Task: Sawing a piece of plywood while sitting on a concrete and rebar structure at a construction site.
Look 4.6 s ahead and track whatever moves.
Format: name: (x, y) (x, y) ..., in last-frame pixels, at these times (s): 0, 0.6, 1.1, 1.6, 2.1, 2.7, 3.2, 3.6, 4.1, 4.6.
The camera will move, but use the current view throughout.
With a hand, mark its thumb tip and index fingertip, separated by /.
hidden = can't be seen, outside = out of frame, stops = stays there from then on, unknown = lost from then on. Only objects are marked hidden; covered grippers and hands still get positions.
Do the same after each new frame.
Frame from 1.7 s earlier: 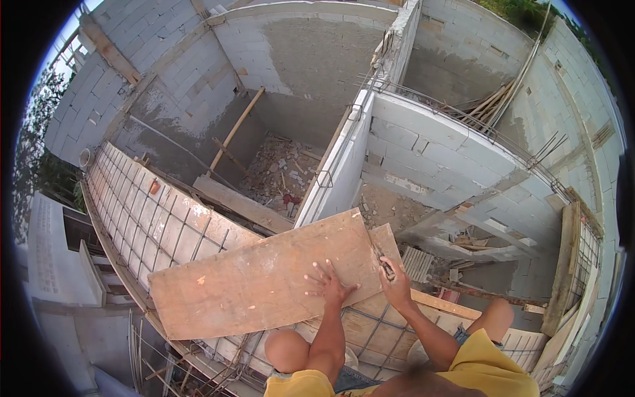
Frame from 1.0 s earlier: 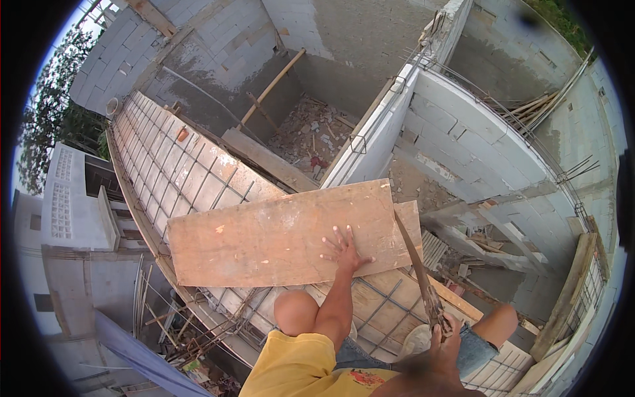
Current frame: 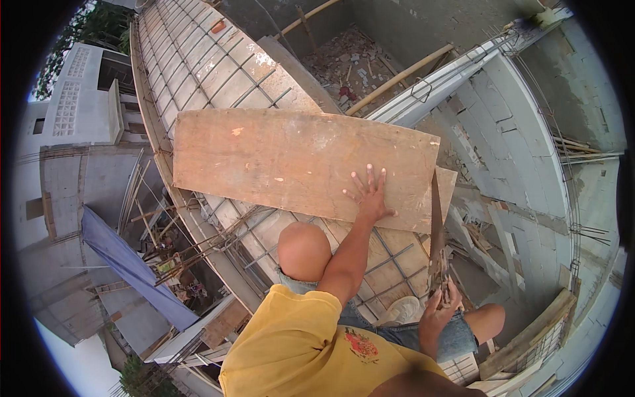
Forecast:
hand saw: (439, 248) (443, 262) (451, 183) (450, 177) (443, 174) (448, 172) stops
plywood sheet: (310, 164) (312, 164) (309, 168) (310, 162) (295, 162) (305, 156) stops
left hand: (395, 215)/(383, 169) (399, 216)/(386, 169) (398, 218)/(387, 172) (398, 205)/(392, 168) (315, 192)/(304, 165) (323, 214)/(319, 179) (312, 214)/(314, 180) stops
right hand: (438, 292)/(448, 282) (443, 309)/(451, 301) (457, 173)/(463, 169) (452, 171)/(460, 164) (445, 167)/(454, 161) stops

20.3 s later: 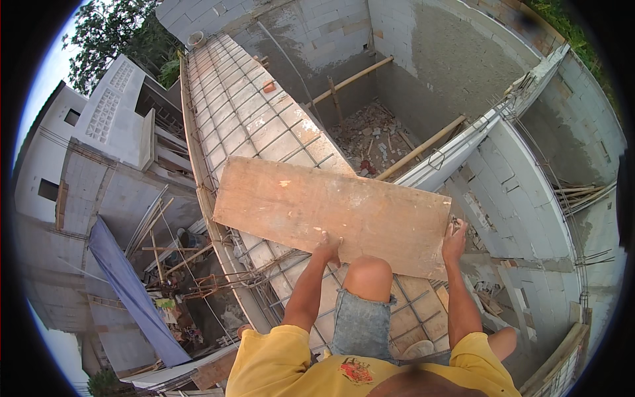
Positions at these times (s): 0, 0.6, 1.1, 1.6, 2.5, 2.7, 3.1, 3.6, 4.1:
hand saw: hidden (455, 224) (454, 225) (455, 233) (459, 237) (439, 299) (447, 268) stops
plywood sheet: (333, 213) (334, 213) (338, 217) (348, 220) (364, 222) (357, 223) stops
left hand: (338, 270)/(340, 236) (338, 270)/(341, 237) (336, 269)/(340, 237) (413, 230)/(407, 201) (415, 263)/(415, 224) (407, 261)/(406, 222) stops

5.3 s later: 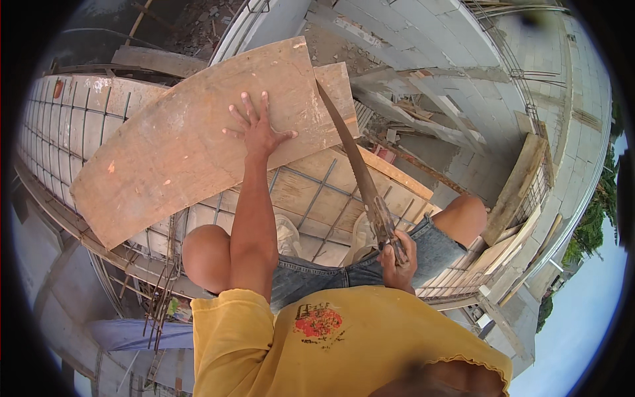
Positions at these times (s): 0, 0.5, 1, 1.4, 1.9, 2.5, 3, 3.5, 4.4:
hand saw: (365, 184) (366, 189) (362, 187) (341, 144) (339, 136) (334, 96) (333, 93) (346, 155) (351, 131)
right hand: (381, 236)/(388, 220) (382, 242)/(389, 228) (376, 236)/(385, 219) (352, 171)/(359, 156) (349, 165)/(357, 148) (336, 109)/(342, 94) (337, 116)/(347, 100) (358, 192)/(367, 174) (364, 159)/(372, 146)

